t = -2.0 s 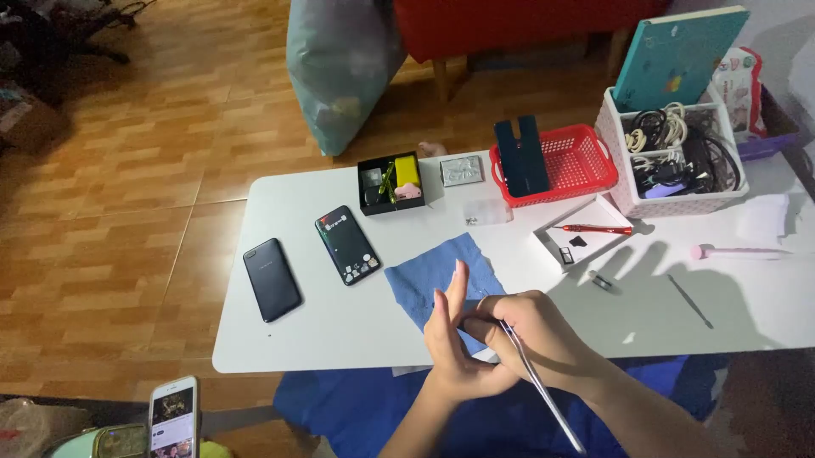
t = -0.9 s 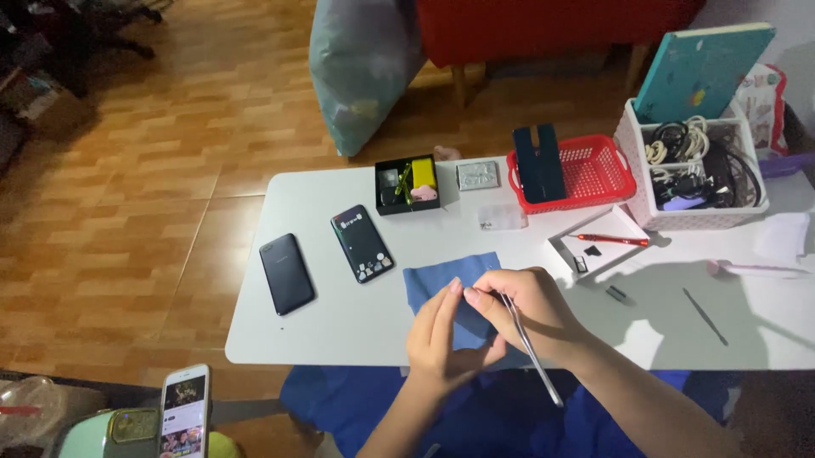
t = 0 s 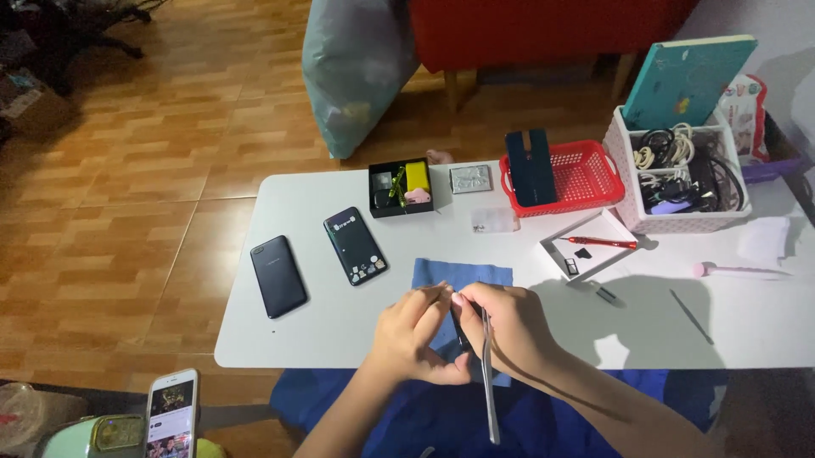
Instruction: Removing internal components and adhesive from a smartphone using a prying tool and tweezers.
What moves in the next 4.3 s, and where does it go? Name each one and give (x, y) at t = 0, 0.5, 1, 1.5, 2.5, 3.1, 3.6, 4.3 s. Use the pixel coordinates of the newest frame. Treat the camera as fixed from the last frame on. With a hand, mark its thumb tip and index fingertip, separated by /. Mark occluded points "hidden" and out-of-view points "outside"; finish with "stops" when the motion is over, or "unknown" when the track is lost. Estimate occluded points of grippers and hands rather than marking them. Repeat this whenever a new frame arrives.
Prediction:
dark blue opened smartphone: (460, 331) (450, 331) (440, 326) (446, 329) (440, 315) (454, 324) (458, 323) (460, 335)
long metal tweezers: (488, 369) (464, 372) (449, 364) (459, 367) (428, 354) (527, 343) (523, 314) (528, 333)
left hand: (467, 352)/(451, 299) (471, 369)/(443, 300) (461, 364)/(429, 307) (464, 341)/(441, 296) (455, 342)/(446, 287) (440, 348)/(439, 302) (435, 348)/(441, 302) (432, 360)/(447, 321)
right hand: (461, 299)/(480, 320) (454, 298)/(470, 322) (450, 304)/(465, 325) (454, 300)/(472, 324) (449, 299)/(456, 316) (468, 290)/(453, 287) (469, 306)/(479, 296) (474, 297)/(469, 308)

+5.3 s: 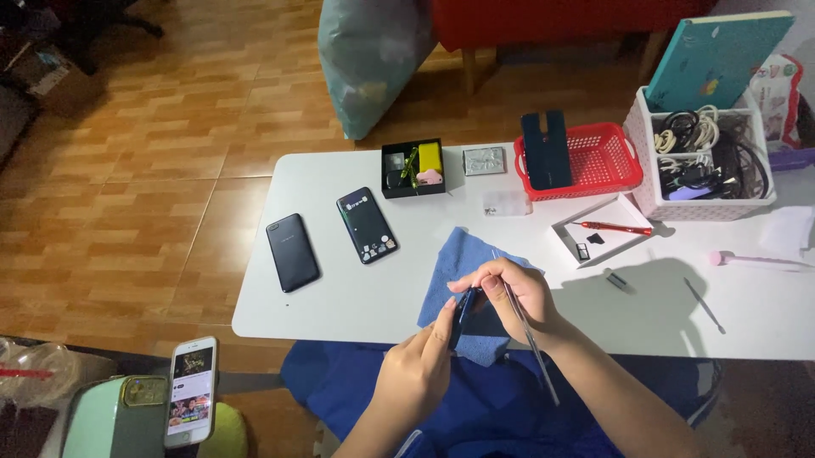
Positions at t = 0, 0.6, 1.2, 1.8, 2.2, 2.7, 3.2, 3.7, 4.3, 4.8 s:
dark blue opened smartphone: (462, 317) (462, 314) (471, 319) (463, 310) (459, 298) (467, 301) (470, 299) (472, 301) stops
long metal tweezers: (525, 326) (544, 309) (544, 316) (533, 305) (528, 311) (522, 314) (513, 306) (521, 296) (515, 321) (521, 325)
left hand: (436, 338)/(451, 304) (440, 335)/(449, 304) (447, 337)/(461, 307) (431, 321)/(441, 286) (438, 320)/(448, 288) (443, 324)/(459, 290) stops
right hand: (485, 280)/(474, 286) (486, 276)/(472, 291) (483, 274)/(479, 295) (475, 260)/(465, 285) (483, 254)/(473, 273) (474, 254)/(463, 271) (478, 253)/(467, 270) (475, 267)/(479, 279) (493, 275)/(468, 287) (509, 272)/(466, 284)

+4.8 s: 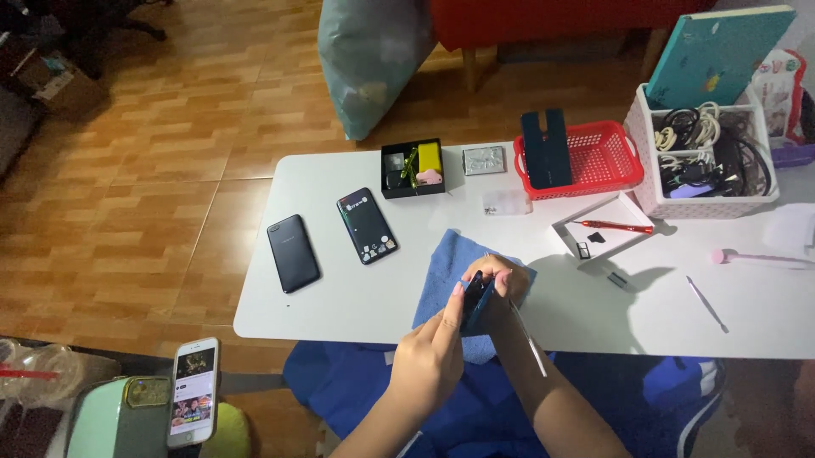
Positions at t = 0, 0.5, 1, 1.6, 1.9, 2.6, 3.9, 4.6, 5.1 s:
dark blue opened smartphone: (475, 303) (469, 300) (466, 299) (458, 299) (457, 301) (476, 308) (424, 311) (422, 303) (418, 298)
long metal tweezers: (522, 324) (519, 323) (519, 314) (505, 322) (521, 332) (519, 323) (490, 320) (483, 316) (471, 314)
left hand: (448, 323)/(458, 291) (440, 324)/(461, 284) (444, 312)/(472, 273) (453, 310)/(458, 284) (470, 325)/(460, 300) (493, 336)/(476, 310) (388, 299)/(398, 288) (386, 272)/(395, 271) (380, 256)/(390, 265)
right hand: (509, 270)/(467, 283) (503, 269)/(476, 286) (494, 254)/(477, 283) (497, 258)/(483, 281) (504, 253)/(479, 277) (474, 270)/(467, 296) (447, 272)/(456, 307) (443, 273)/(447, 306) (457, 268)/(456, 282)

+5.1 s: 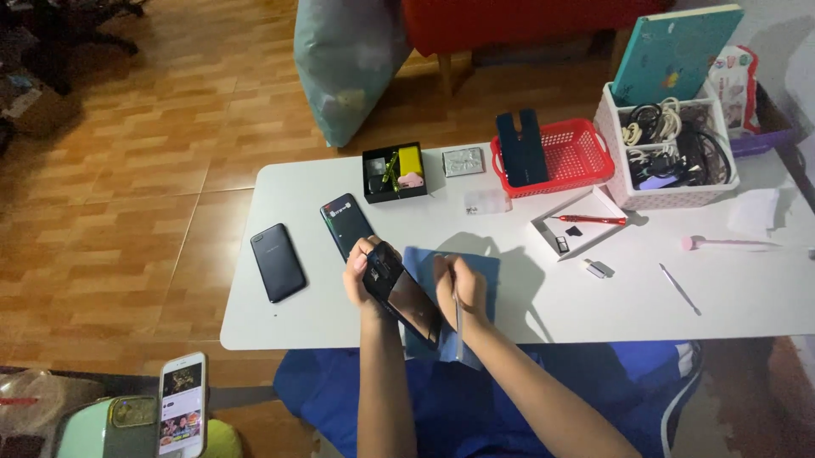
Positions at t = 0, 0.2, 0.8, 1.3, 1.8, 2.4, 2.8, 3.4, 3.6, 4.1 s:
dark blue opened smartphone: (404, 295) (405, 292) (406, 284) (438, 289) (443, 280) (448, 281) (451, 278) (451, 271) (453, 273) (439, 294)
long metal tweezers: (457, 309) (464, 323) (465, 321) (497, 312) (483, 338) (485, 346) (485, 341) (499, 344) (499, 341) (489, 346)
left hand: (364, 256)/(374, 264) (373, 256)/(375, 266) (391, 260)/(392, 273) (425, 269)/(427, 287) (430, 272)/(430, 289) (430, 271)/(430, 287) (434, 268)/(436, 284) (442, 260)/(441, 277) (449, 262)/(438, 275) (467, 293)/(434, 264)
right hand: (441, 264)/(441, 278) (403, 297)/(433, 292) (406, 308)/(438, 290) (437, 270)/(465, 284) (462, 282)/(482, 310) (464, 295)/(482, 324) (471, 293)/(479, 318) (470, 281)/(490, 301) (470, 283)/(491, 298) (464, 295)/(482, 300)

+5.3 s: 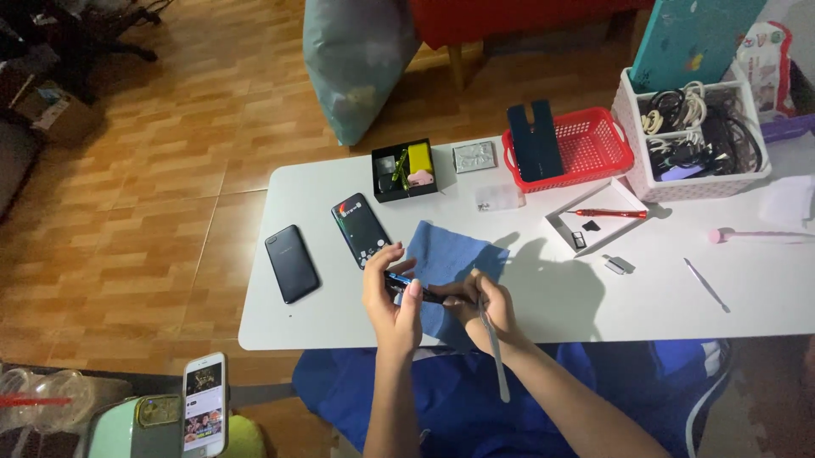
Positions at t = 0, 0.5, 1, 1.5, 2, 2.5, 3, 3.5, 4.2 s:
dark blue opened smartphone: (420, 291) (428, 284) (428, 275) (426, 282) (427, 282) (429, 282) (430, 288) stops
long metal tweezers: (493, 340) (495, 334) (486, 331) (482, 340) (481, 342) (476, 339) (485, 340) (558, 355) (537, 304)
left hand: (417, 278)/(401, 252) (421, 277)/(402, 241) (413, 279)/(392, 236) (447, 277)/(403, 248) (447, 281)/(408, 242) (452, 285)/(406, 235) (449, 288)/(402, 238) (429, 292)/(385, 250) (422, 283)/(380, 259)
right hand: (455, 278)/(478, 297) (463, 280)/(488, 298) (467, 271)/(479, 300) (461, 285)/(474, 315) (456, 287)/(473, 315) (453, 283)/(468, 309) (452, 288)/(475, 310) (498, 297)/(504, 305) (525, 297)/(517, 282)

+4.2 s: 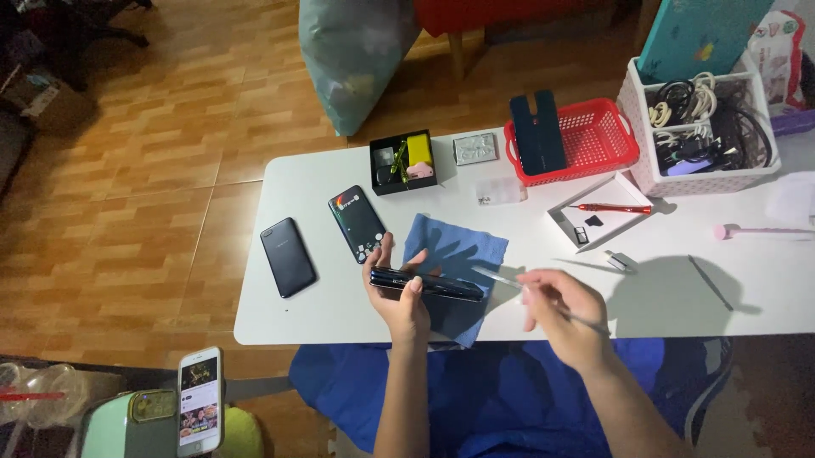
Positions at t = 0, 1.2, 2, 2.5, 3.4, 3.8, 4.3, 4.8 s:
dark blue opened smartphone: (427, 285) (444, 294) (458, 298) (444, 293) (434, 290) (433, 287) (418, 285) (415, 290)
long metal tweezers: (541, 300) (511, 335) (517, 319) (517, 309) (523, 296) (524, 296) (538, 289) (529, 272)
left hand: (423, 278)/(379, 253) (465, 303)/(413, 286) (488, 320)/(441, 303) (471, 302)/(416, 297) (445, 291)/(392, 285) (438, 284)/(390, 279) (410, 279)/(377, 275) (405, 292)/(375, 275)
right hand: (528, 293)/(521, 277) (488, 310)/(479, 303) (501, 298)/(496, 299) (493, 290)/(488, 292) (502, 287)/(499, 285) (503, 284)/(501, 282) (532, 279)/(530, 273) (529, 278)/(513, 265)

